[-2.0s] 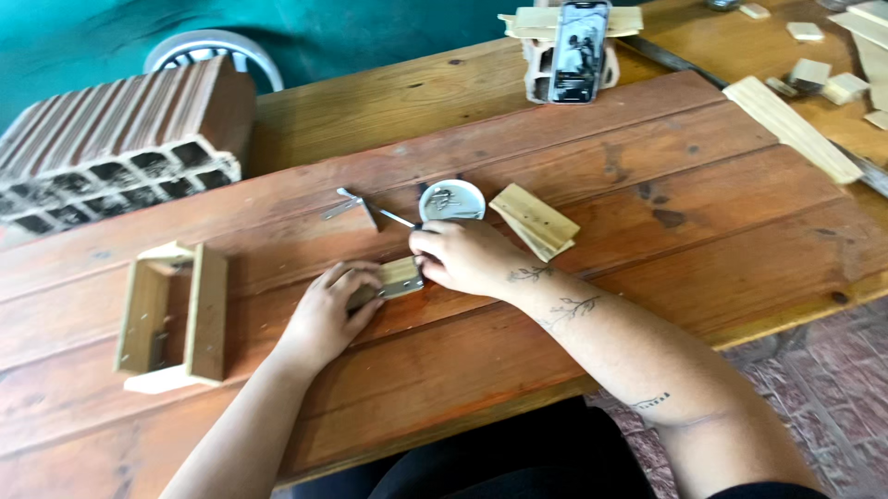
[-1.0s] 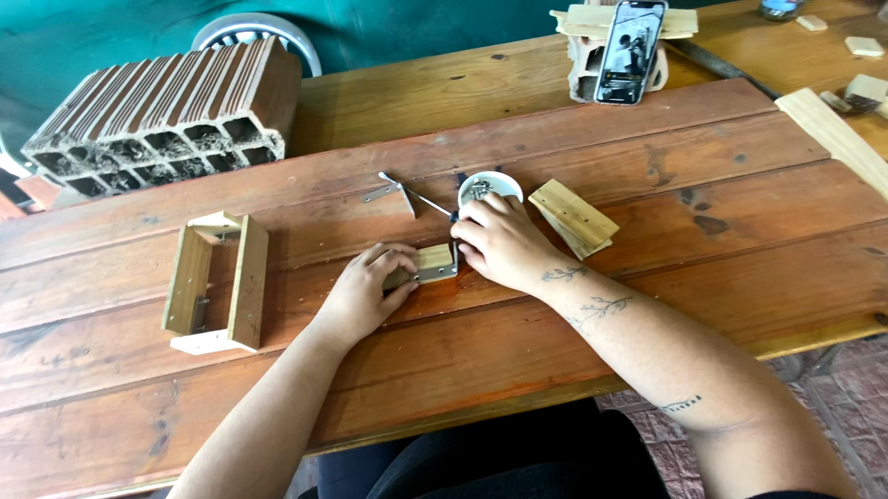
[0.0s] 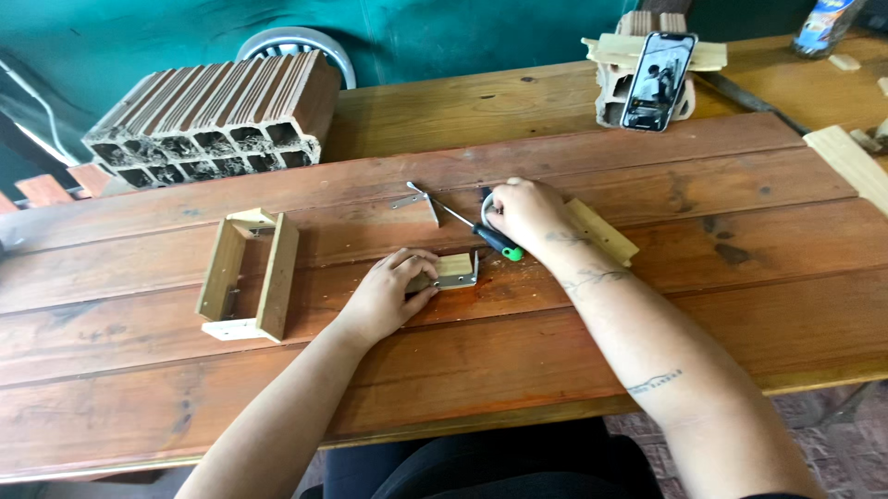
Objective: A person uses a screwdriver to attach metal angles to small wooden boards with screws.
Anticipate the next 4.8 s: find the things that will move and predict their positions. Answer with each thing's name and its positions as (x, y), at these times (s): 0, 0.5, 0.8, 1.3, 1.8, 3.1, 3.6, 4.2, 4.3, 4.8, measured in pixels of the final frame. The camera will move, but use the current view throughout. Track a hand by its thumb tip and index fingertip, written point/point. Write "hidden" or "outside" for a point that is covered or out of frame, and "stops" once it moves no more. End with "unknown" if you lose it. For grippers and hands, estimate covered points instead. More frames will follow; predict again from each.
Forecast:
metal angle bracket: (466, 280) (465, 280) (465, 280) (465, 279) (463, 284) hidden hidden (450, 282) stops
small wooden board: (445, 270) (446, 270) (446, 270) (446, 270) (444, 271) (423, 282) stops
small silver screw: hidden hidden hidden hidden (441, 252) hidden hidden (433, 267) (433, 273) (438, 277)
right hand: (490, 216)/(497, 212) (493, 215)/(497, 213) (497, 217)/(500, 217) (478, 224)/(480, 218) (447, 250)/(442, 247) (440, 275)/(437, 272) (443, 276)/(444, 276) (442, 262)/(439, 262) stops

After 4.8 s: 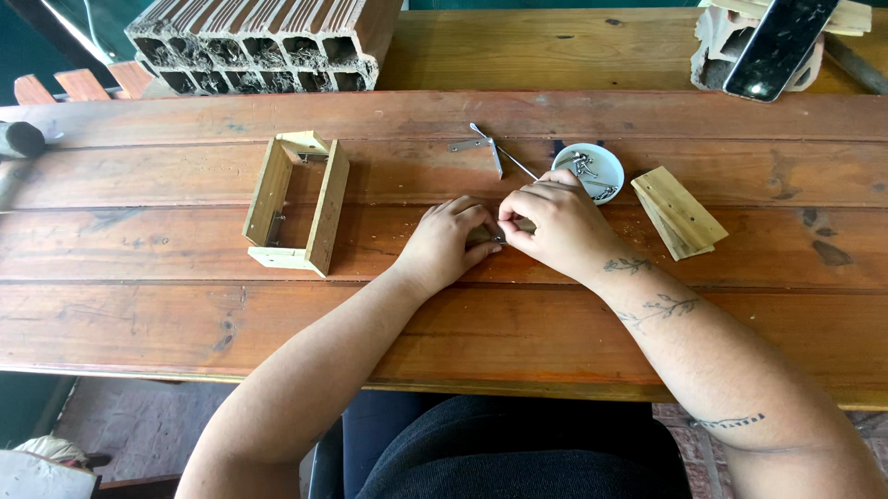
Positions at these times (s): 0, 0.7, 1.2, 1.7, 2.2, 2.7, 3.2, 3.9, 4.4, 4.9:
metal angle bracket: (501, 238) (504, 237) (504, 238) (501, 239) hidden hidden hidden (530, 243) stops
small wooden board: (481, 234) (482, 235) (480, 233) (479, 233) (480, 234) (478, 234) (479, 240) (509, 231) stops
right hand: (506, 218)/(508, 220) (509, 224)/(506, 220) (507, 227)/(502, 229) (505, 230)/(504, 231) (504, 228)/(504, 231) (506, 230)/(506, 234) (505, 236)/(508, 240) (528, 227)/(544, 206) (544, 244)/(545, 236) (576, 212)/(574, 184)

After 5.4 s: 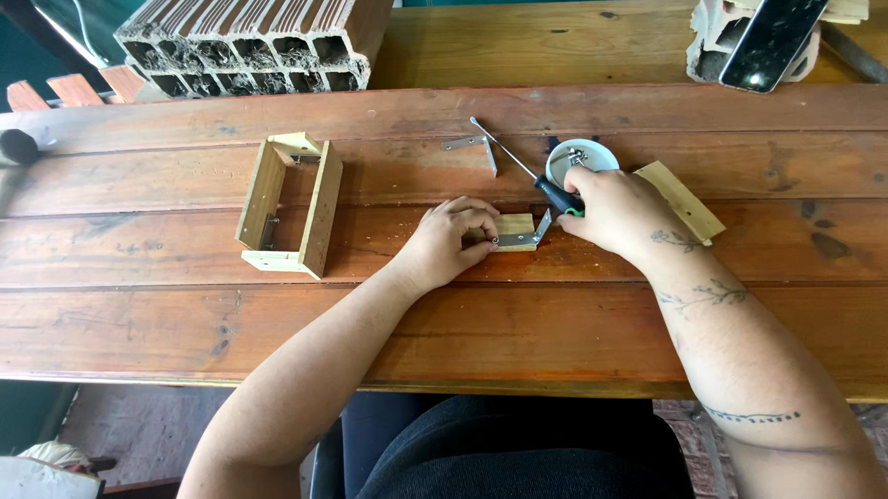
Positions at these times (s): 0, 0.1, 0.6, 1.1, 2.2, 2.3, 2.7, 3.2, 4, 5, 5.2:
screwdriver with black and green handle: (538, 182) (544, 166) (636, 100) (540, 142) (502, 154) (502, 154) (524, 139) (525, 142) (559, 151) (567, 136) (556, 133)
right hand: (562, 222)/(572, 198) (569, 203)/(576, 179) (641, 3)/outside (565, 81)/(562, 59) (511, 149)/(510, 45) (509, 148)/(509, 48) (508, 145)/(518, 55) (492, 155)/(506, 70) (530, 154)/(516, 83) (516, 133)/(556, 80) (506, 147)/(514, 75)

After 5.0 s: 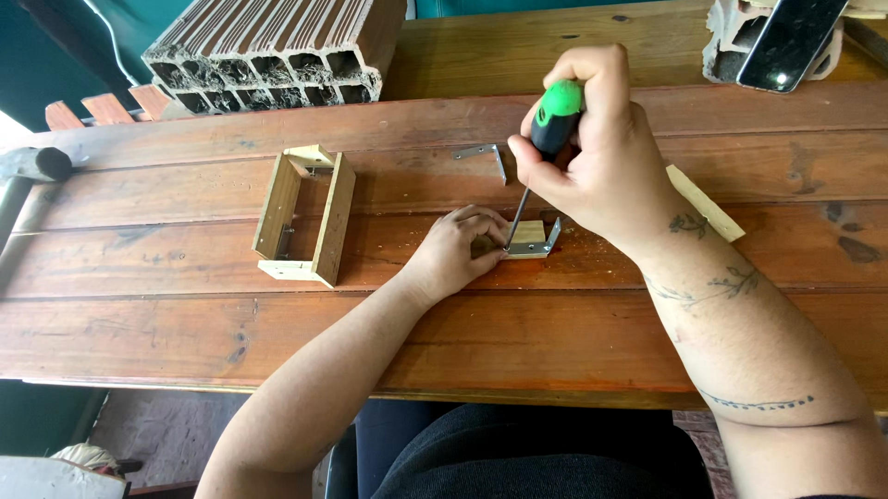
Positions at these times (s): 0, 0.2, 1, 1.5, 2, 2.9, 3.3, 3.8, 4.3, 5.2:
screwdriver with black and green handle: (541, 150) (532, 147) (530, 158) (516, 159) (522, 150) (521, 175) (530, 167) (527, 175) (534, 157) (604, 82)
right hand: (520, 141)/(556, 88) (509, 155)/(515, 84) (493, 166)/(521, 93) (512, 173)/(493, 94) (499, 163)/(518, 74) (518, 158)/(511, 105) (498, 146)/(560, 112) (525, 158)/(521, 114) (502, 148)/(550, 99) (624, 81)/(657, 56)

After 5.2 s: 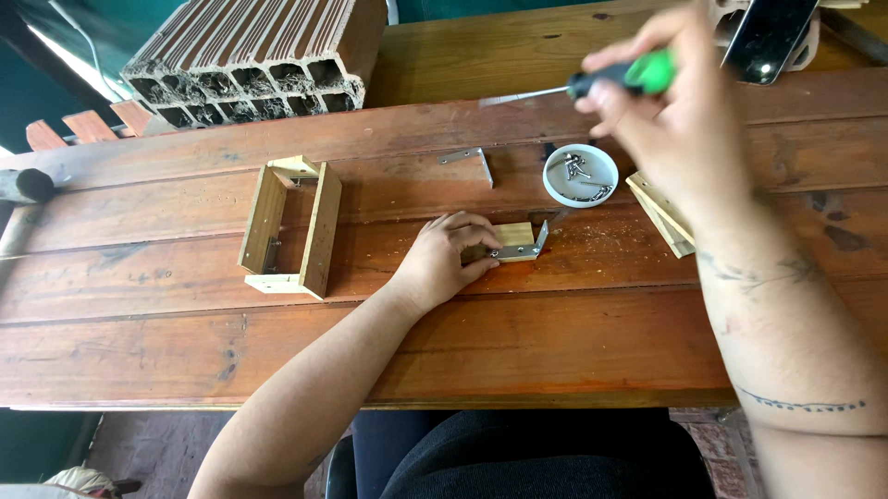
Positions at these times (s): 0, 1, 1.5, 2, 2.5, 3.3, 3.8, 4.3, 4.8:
screwdriver with black and green handle: (583, 86) (520, 183) stops
metal angle bracket: (529, 249) (520, 260) (520, 261) (518, 262) (516, 261) (511, 261) (504, 264) stops
small wooden board: (506, 238) (500, 246) (501, 246) (497, 247) (496, 247) (500, 252) (491, 259) stops
small silver screw: hidden hidden hidden hidden (557, 177) (500, 239) hidden hidden hidden
left hand: (494, 262)/(499, 250) (487, 273)/(485, 254) (485, 275)/(483, 256) (483, 275)/(479, 256) (487, 276)/(483, 251) (493, 271)/(487, 256) (491, 278)/(486, 256) (492, 279)/(485, 258) (505, 278)/(499, 243)
right hand: (602, 84)/(633, 58) (589, 175)/(584, 163) (566, 192)/(564, 189) (556, 197)/(552, 196) (564, 171)/(566, 175) (513, 233)/(508, 236) (517, 251)/(515, 254) stops

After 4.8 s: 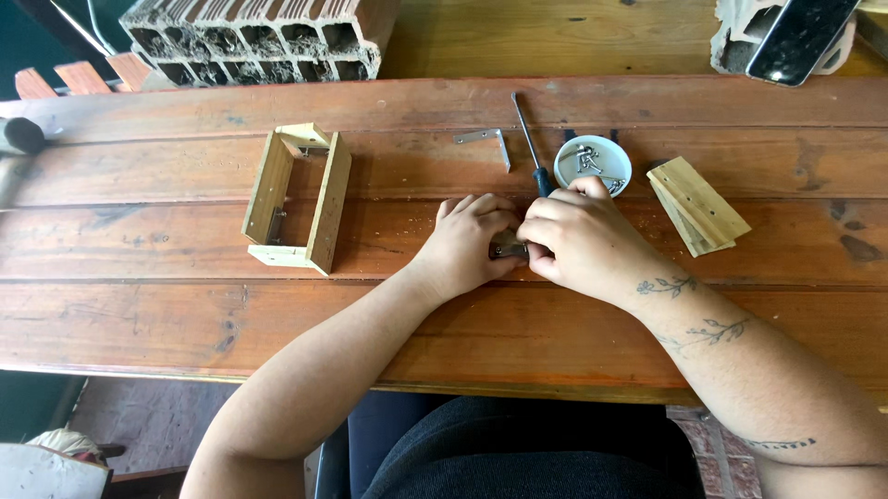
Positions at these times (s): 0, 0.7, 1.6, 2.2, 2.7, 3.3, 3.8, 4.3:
screwdriver with black and green handle: (538, 168) (538, 168) (534, 169) (608, 110) (587, 144) (585, 145) (574, 140) (562, 155)
metal angle bracket: (516, 251) (537, 252) stops
small wooden board: (504, 241) (527, 235) stops
left hand: (516, 267)/(513, 231) (518, 255)/(520, 245) (521, 253)/(523, 242) (519, 249)/(520, 246) (517, 249)/(521, 244) (518, 250)/(524, 244) (516, 250)/(522, 242) (524, 261)/(520, 245)
right hand: (533, 242)/(534, 244) (548, 208)/(538, 177) (569, 208)/(534, 193) (625, 42)/outside (570, 102)/(620, 51) (560, 132)/(587, 63) (552, 140)/(581, 71) (557, 146)/(564, 67)

